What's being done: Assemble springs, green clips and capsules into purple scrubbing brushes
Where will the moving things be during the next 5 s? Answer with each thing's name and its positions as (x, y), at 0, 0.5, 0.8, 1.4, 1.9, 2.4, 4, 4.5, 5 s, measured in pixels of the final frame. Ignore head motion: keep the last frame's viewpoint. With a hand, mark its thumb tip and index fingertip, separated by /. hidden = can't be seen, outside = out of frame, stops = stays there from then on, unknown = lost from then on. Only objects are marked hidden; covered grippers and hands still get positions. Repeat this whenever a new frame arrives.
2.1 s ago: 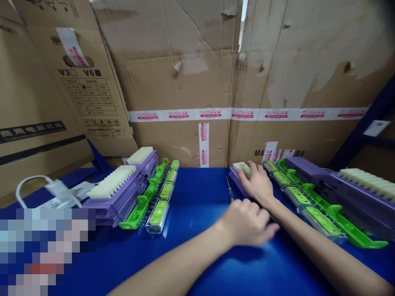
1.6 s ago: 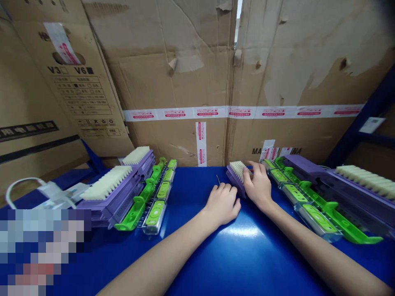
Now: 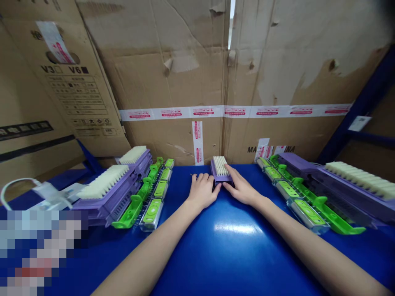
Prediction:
clear capsule with green lid: (309, 215) (309, 215) (309, 215) (304, 214) (275, 218) (242, 182) (243, 177) stops
left hand: (219, 184)/(212, 183) (217, 185)/(213, 184) (217, 184)/(213, 184) (217, 185)/(213, 184) (217, 185)/(213, 185) (216, 184)/(213, 184) (216, 185)/(212, 184) (216, 185)/(213, 184) (208, 181)/(206, 181)
right hand: (224, 183)/(223, 164) (227, 182)/(226, 163) (232, 184)/(228, 164) (301, 227)/(303, 210) (271, 249)/(268, 219) (244, 190)/(239, 180) unknown

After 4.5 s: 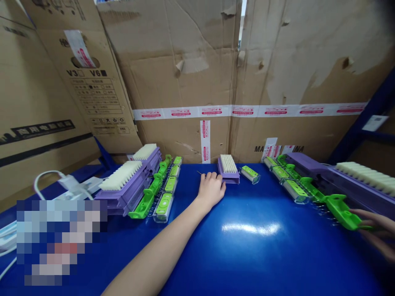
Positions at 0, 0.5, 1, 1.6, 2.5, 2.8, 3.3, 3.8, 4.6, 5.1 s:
purple scrubbing brush: (229, 169) (225, 167) (219, 168) (219, 167) (221, 168) (220, 169) (221, 169) (224, 171) (218, 172) (217, 171)
small screwdriver: (200, 174) hidden hidden (192, 177) stops
green plastic clip: hidden hidden (236, 176) (239, 175) (244, 181) (240, 182) (239, 181) (237, 180) (236, 178) (234, 180)
left hand: (223, 182)/(220, 181) (216, 178)/(214, 178) (204, 171)/(202, 168) (215, 176)/(208, 162) (217, 178)/(217, 162) (217, 178)/(218, 165) (219, 180)/(218, 169) (230, 189)/(228, 160) (232, 184)/(226, 160) (228, 184)/(227, 165)

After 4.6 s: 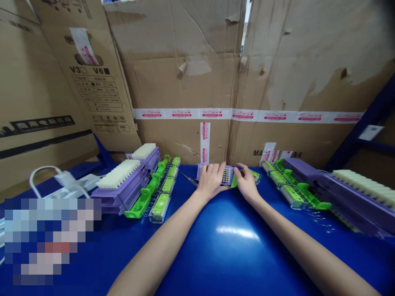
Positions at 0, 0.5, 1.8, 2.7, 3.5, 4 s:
left hand: (229, 187)/(224, 163) (226, 187)/(226, 167) (219, 183)/(222, 165) (230, 192)/(225, 167) (229, 185)/(223, 165) (229, 184)/(225, 168)

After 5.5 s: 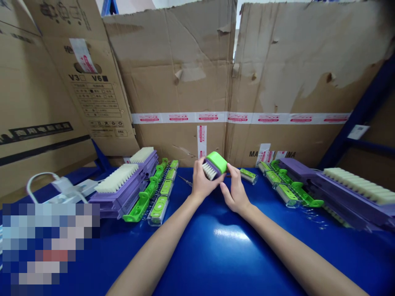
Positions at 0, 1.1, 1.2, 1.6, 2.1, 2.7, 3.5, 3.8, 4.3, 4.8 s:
green plastic clip: (217, 161) (212, 167) (211, 166) (205, 174) (205, 172) (204, 169) (197, 171) stops
left hand: (222, 174)/(208, 157) (221, 175)/(205, 161) (221, 175)/(205, 162) (218, 172)/(204, 161) (212, 172)/(207, 165) (223, 183)/(223, 172) (215, 181)/(215, 169) stops
right hand: (222, 184)/(227, 164) (229, 174)/(231, 164) (230, 173)/(232, 165) (234, 172)/(234, 167) (242, 171)/(241, 166) (240, 171)/(240, 163) (240, 176)/(242, 166) (240, 179)/(237, 170) stops

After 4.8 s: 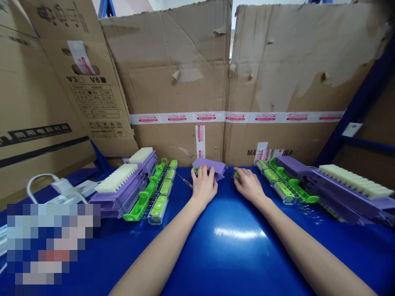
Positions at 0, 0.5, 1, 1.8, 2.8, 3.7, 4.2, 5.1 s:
metal coil spring: hidden (311, 217) (311, 217) (311, 212) (291, 174) (223, 171) (226, 176) (222, 177)
left hand: (214, 180)/(214, 168) (213, 180)/(213, 168) (214, 180)/(213, 167) (214, 180)/(213, 168) (214, 179)/(213, 167) (213, 177)/(209, 160) (216, 180)/(219, 173) (215, 180)/(216, 175)
right hand: (236, 176)/(233, 168) (247, 173)/(246, 161) (313, 222)/(318, 221) (318, 218)/(322, 216) (310, 203)/(312, 196) (232, 180)/(226, 176) (235, 178)/(232, 170) (240, 176)/(233, 169)

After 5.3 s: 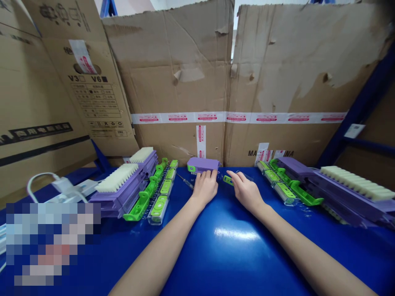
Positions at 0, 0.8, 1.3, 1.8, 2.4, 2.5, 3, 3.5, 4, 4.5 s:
clear capsule with green lid: (230, 181) (227, 199) stops
metal coil spring: (222, 177) (227, 180) (228, 179) (230, 176) (229, 179) (229, 178) (228, 178) (225, 177) (230, 174) (252, 180)
left hand: (213, 181)/(215, 172) (222, 183)/(222, 177) (222, 180)/(220, 175) (223, 180)/(221, 173) (221, 184)/(227, 174) (222, 183)/(227, 174) (221, 172)/(215, 174) (217, 168)/(214, 173) (223, 177)/(221, 177) (227, 183)/(223, 183)
right hand: (234, 181)/(227, 172) (225, 184)/(229, 165) (226, 184)/(227, 170) (231, 180)/(233, 166) (226, 185)/(227, 165) (226, 185)/(227, 165) (226, 186)/(228, 166) (228, 181)/(230, 168) (239, 171)/(244, 164) (228, 180)/(226, 174)

